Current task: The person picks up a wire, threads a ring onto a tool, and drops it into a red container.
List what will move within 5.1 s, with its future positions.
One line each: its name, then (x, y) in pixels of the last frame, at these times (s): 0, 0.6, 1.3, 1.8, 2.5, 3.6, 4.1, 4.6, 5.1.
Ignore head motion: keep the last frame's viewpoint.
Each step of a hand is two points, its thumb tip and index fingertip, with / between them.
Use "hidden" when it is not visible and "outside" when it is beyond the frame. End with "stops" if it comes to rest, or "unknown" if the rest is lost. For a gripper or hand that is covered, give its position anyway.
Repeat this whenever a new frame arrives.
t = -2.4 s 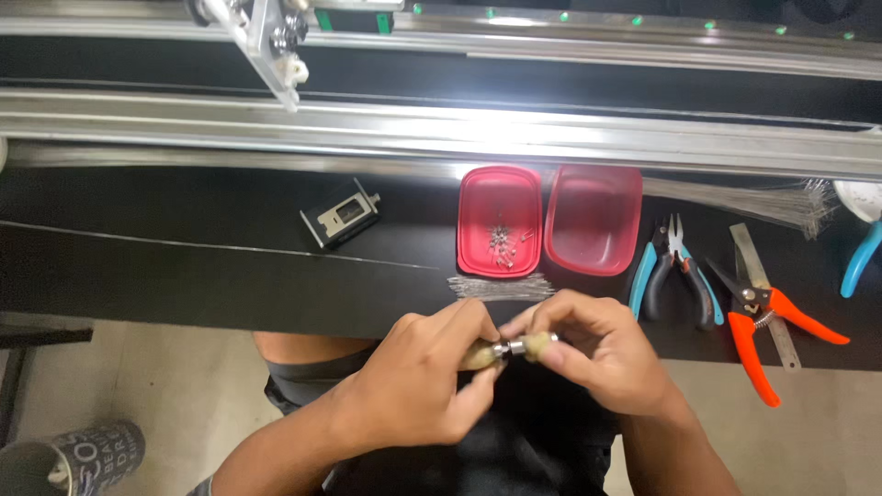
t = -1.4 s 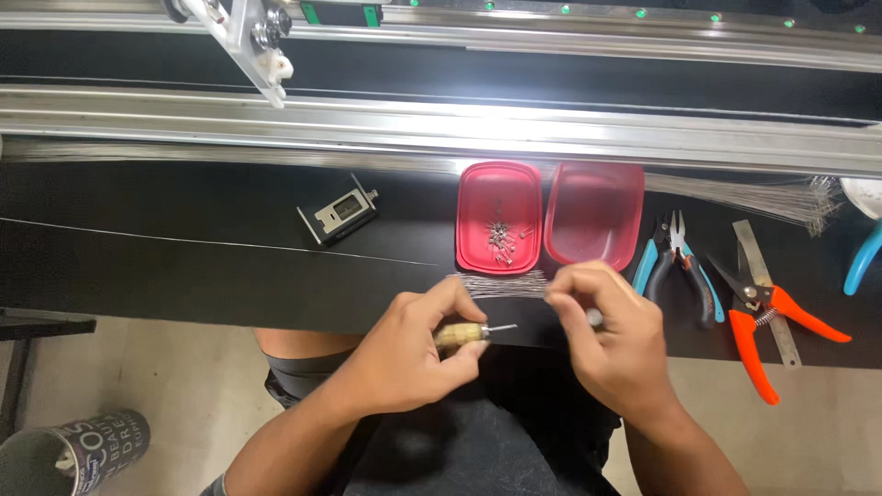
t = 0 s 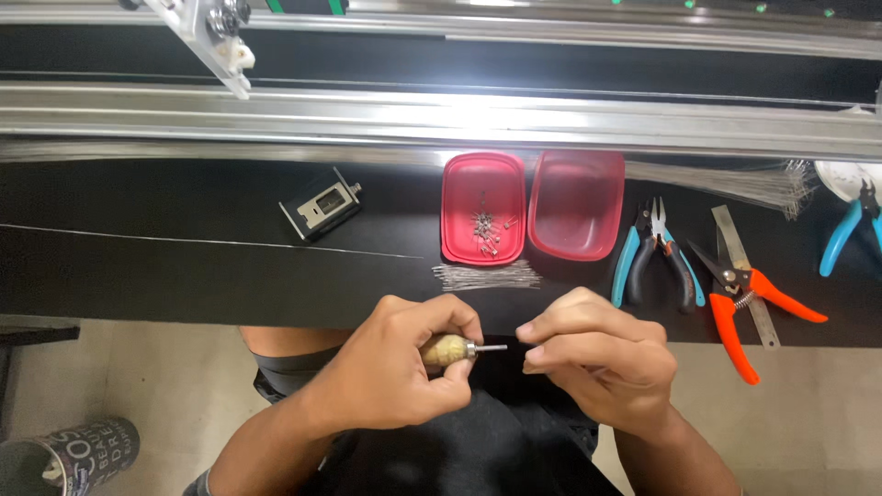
wooden-handled tool with thin metal rod: (452, 350) (470, 354) (472, 351) (468, 345) (439, 281) (463, 347) (482, 365) (450, 358) (454, 348)
wooden-handled winder with metal socket: hidden (517, 349) (516, 341) (514, 337) hidden (557, 332) (547, 335) (536, 339) (523, 343)
short thin wire: hidden (499, 380) (501, 367) (489, 342) hidden hidden hidden hidden hidden
short thin wire: hidden hidden hidden hidden hidden (508, 312) (502, 338) (493, 352) (484, 366)
left hand: (460, 369)/(471, 350) (480, 370)/(488, 324) (474, 364)/(495, 345) (470, 361)/(475, 344) (449, 291)/(470, 266) (478, 366)/(475, 341) (484, 381)/(513, 328) (461, 374)/(469, 356) (467, 366)/(470, 358)
right hand: (534, 359)/(534, 353) (519, 346)/(513, 348) (530, 327)/(538, 349) (513, 347)/(515, 323) (520, 300)/(514, 283) (500, 326)/(503, 332) (500, 318)/(506, 335) (545, 349)/(516, 336) (535, 343)/(517, 332)

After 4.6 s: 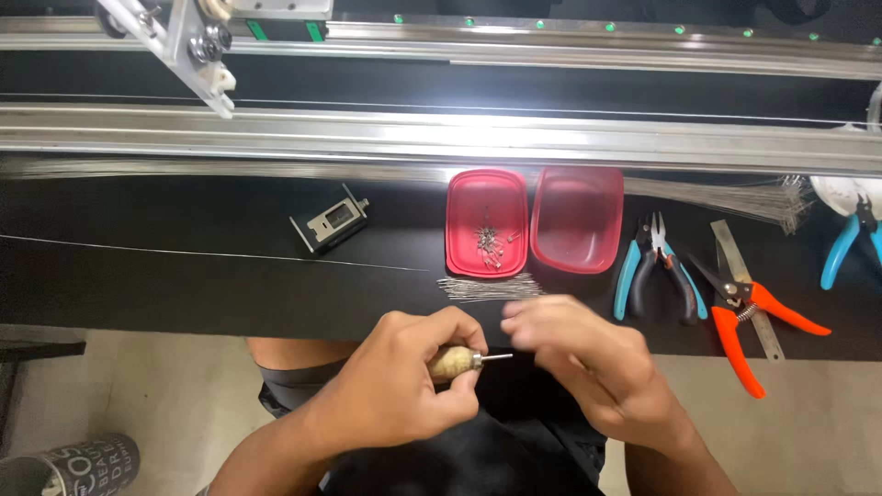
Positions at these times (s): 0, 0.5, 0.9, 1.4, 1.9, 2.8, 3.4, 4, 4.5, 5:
wooden-handled tool with thin metal rod: (456, 362) (460, 353) (473, 357) (482, 363) (473, 358) (451, 316) (444, 322) (463, 334) (469, 346) (473, 356)
wooden-handled winder with metal socket: (539, 344) (527, 347) (525, 355) (528, 352) (525, 355) (594, 301) hidden hidden hidden (560, 335)
short thin wire: (498, 357) (489, 371) (505, 365) (509, 389) (498, 340) (478, 313) hidden hidden hidden hidden
left hand: (467, 378)/(475, 360) (473, 371)/(476, 363) (488, 375)/(486, 325) (487, 376)/(508, 357) (484, 374)/(482, 331) (464, 327)/(470, 285) (457, 336)/(447, 312) (478, 348)/(476, 328) (484, 360)/(479, 344) (490, 375)/(482, 346)
right hand: (548, 352)/(520, 340) (539, 347)/(521, 336) (526, 372)/(520, 341) (546, 346)/(523, 356) (519, 353)/(516, 353) (583, 323)/(575, 306) (519, 291)/(516, 283) (546, 292)/(544, 290) (523, 285)/(525, 280) (510, 327)/(509, 337)

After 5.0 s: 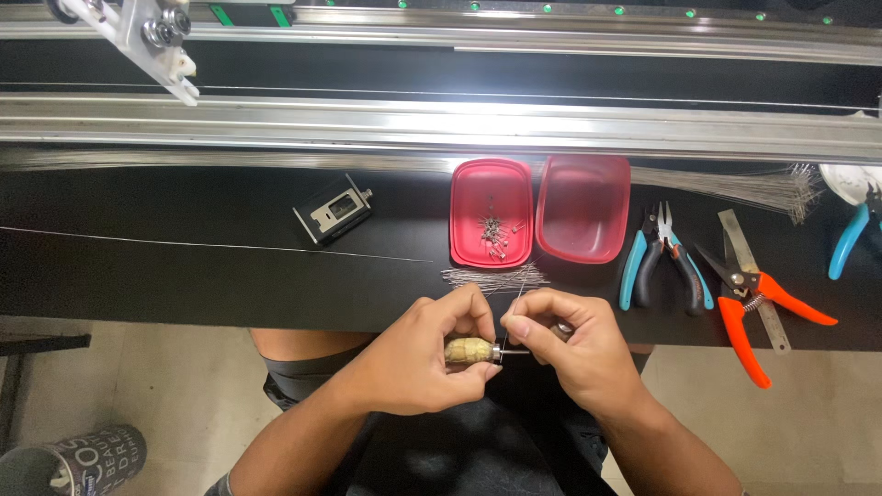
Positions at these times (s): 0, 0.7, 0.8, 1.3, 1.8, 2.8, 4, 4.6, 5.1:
wooden-handled tool with thin metal rod: (473, 351) (499, 377) (489, 374) (470, 354) (463, 359) (467, 364) (487, 350) (448, 274) (460, 328)
wooden-handled winder with metal socket: (562, 329) (556, 327) (556, 327) (545, 346) (532, 352) (511, 360) (528, 337) hidden hidden
short thin wire: (513, 316) (512, 324) (507, 328) (499, 351) (491, 376) (498, 394) (515, 351) hidden hidden
left hand: (490, 371)/(482, 341) (493, 374)/(509, 375) (495, 382)/(507, 361) (481, 372)/(486, 357) (472, 379)/(477, 369) (483, 379)/(486, 330) (486, 352)/(488, 340) (460, 284)/(489, 246) (473, 346)/(469, 317)
right hand: (510, 321)/(510, 331) (510, 323)/(514, 335) (506, 319)/(513, 336) (541, 357)/(540, 349) (538, 358)/(533, 351) (518, 349)/(528, 365) (536, 321)/(554, 350) (527, 295)/(522, 280) (544, 276)/(538, 274)

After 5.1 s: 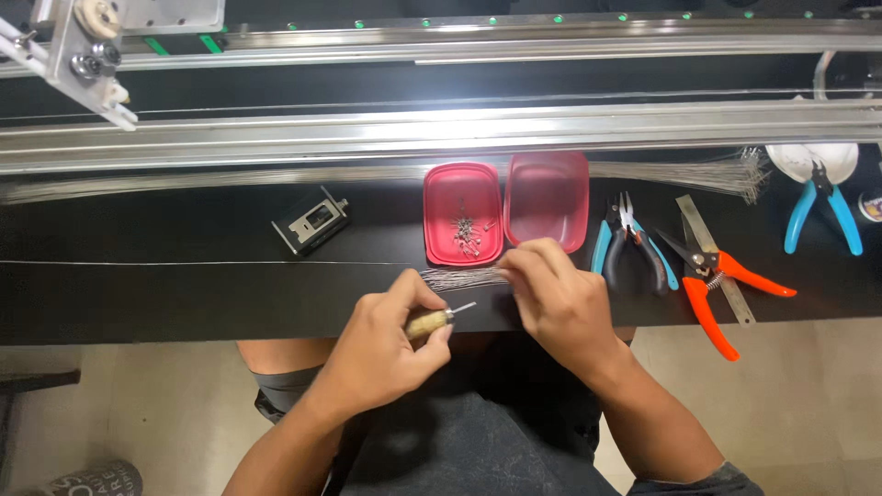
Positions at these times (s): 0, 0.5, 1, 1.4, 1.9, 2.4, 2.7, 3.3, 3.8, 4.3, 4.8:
wooden-handled tool with thin metal rod: (430, 322) (476, 295) (474, 325) (453, 324) (439, 325) (456, 341) (454, 345) (448, 344) (453, 337) (420, 291) (418, 278)
wooden-handled winder with metal socket: hidden hidden (556, 287) (528, 284) (514, 314) (501, 332) (494, 336) (496, 335) (491, 325) (543, 281) (540, 290)
short thin wire: hidden (529, 262) (501, 285) (481, 296) (472, 341) (487, 375) (486, 373) (472, 326) (478, 338) hidden hidden
left hand: (444, 339)/(438, 311) (487, 319)/(493, 289) (491, 346)/(489, 314) (466, 339)/(470, 316) (452, 344)/(459, 334) (465, 357)/(483, 306) (465, 360)/(467, 316) (461, 360)/(458, 320) (452, 340)/(436, 335) (429, 305)/(445, 276) (431, 292)/(448, 238)
right hand: (506, 267)/(500, 265) (527, 262)/(528, 266) (501, 279)/(498, 285) (517, 305)/(516, 283) (519, 322)/(508, 313) (508, 324)/(506, 344) (500, 324)/(500, 340) (489, 341)/(492, 332) (507, 309)/(511, 339) (535, 297)/(515, 283) (493, 271)/(487, 265)

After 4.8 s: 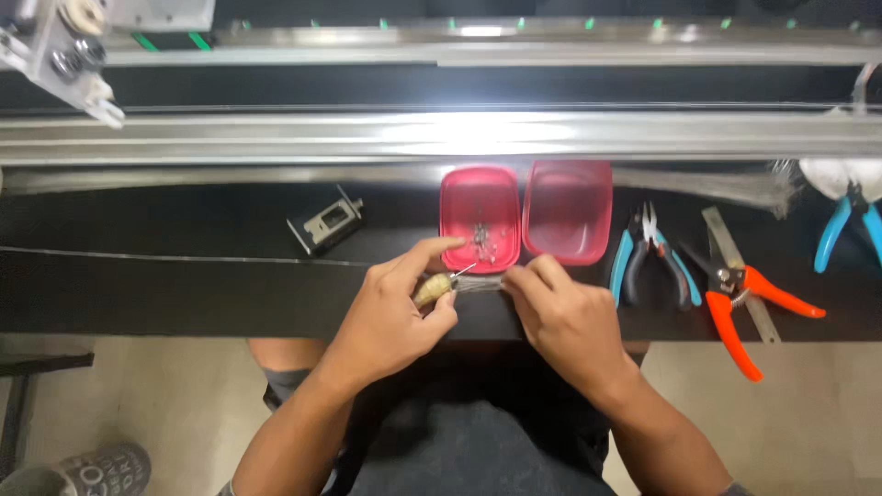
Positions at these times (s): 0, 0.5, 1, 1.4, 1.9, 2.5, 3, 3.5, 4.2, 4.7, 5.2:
wooden-handled tool with thin metal rod: (436, 287) (433, 329) (453, 345) (463, 352) (456, 363) (456, 357) (468, 358) (457, 353) (459, 353) (425, 309) (413, 290)
wooden-handled winder with metal socket: (559, 305) (555, 315) (552, 325) (539, 330) (537, 301) (503, 351) (512, 346) (499, 346) (500, 342) (559, 301) (558, 314)
short thin wire: hidden hidden (506, 307) (492, 308) (490, 334) (487, 371) (496, 392) (483, 348) (485, 356) (450, 308) hidden
left hand: (447, 301)/(467, 248) (451, 335)/(442, 316) (466, 365)/(472, 338) (476, 371)/(475, 344) (460, 378)/(477, 356) (468, 373)/(477, 358) (470, 365)/(473, 364) (468, 365)/(466, 322) (461, 361)/(446, 348) (435, 329)/(449, 289) (427, 303)/(439, 257)
right hand: (510, 282)/(504, 276) (511, 276)/(506, 278) (503, 321)/(499, 323) (491, 326)/(489, 330) (522, 315)/(517, 296) (517, 347)/(486, 332) (524, 349)/(499, 332) (508, 331)/(517, 351) (516, 318)/(526, 360) (545, 315)/(537, 310) (506, 282)/(502, 282)

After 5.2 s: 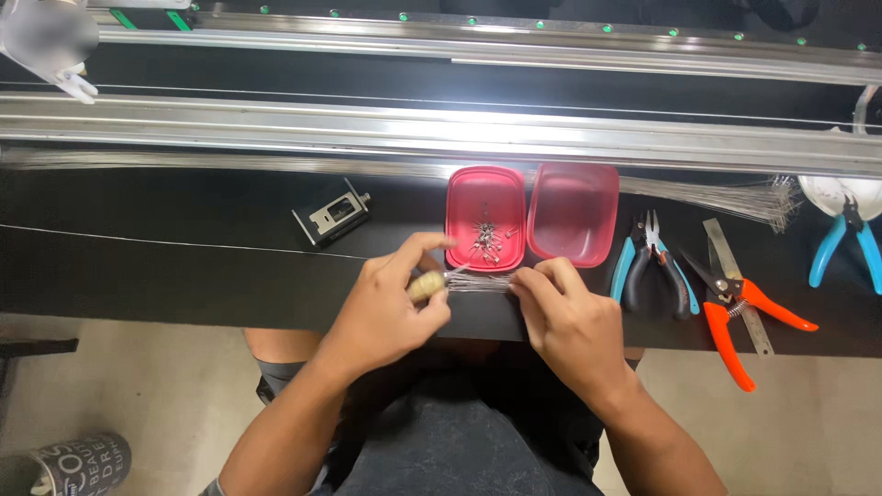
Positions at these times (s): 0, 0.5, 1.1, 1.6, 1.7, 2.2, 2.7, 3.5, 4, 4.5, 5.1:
wooden-handled tool with thin metal rod: (429, 284) (455, 335) (470, 344) (469, 370) (460, 360) (456, 353) (481, 366) (470, 353) (478, 348) (444, 303) (445, 277)
wooden-handled winder with metal socket: (571, 314) (570, 327) (537, 328) (539, 312) (539, 323) (517, 346) (526, 356) (519, 349) (517, 340) (567, 305) hidden
short thin wire: hidden (536, 298) (494, 304) hidden hidden hidden (508, 391) (492, 337) (502, 350) hidden hidden
left hand: (441, 298)/(456, 253) (468, 357)/(470, 328) (487, 363)/(478, 319) (472, 386)/(484, 354) (468, 376)/(478, 350) (462, 371)/(472, 353) (478, 375)/(496, 370) (479, 369)/(477, 333) (477, 350)/(468, 344) (456, 315)/(477, 293) (454, 289)/(476, 235)
right hand: (519, 281)/(515, 281) (523, 312)/(519, 312) (496, 327)/(498, 333) (542, 321)/(537, 285) (541, 329)/(521, 317) (525, 353)/(514, 346) (545, 350)/(531, 363) (514, 358)/(516, 342) (527, 327)/(524, 354) (537, 294)/(523, 293) (521, 281)/(518, 279)

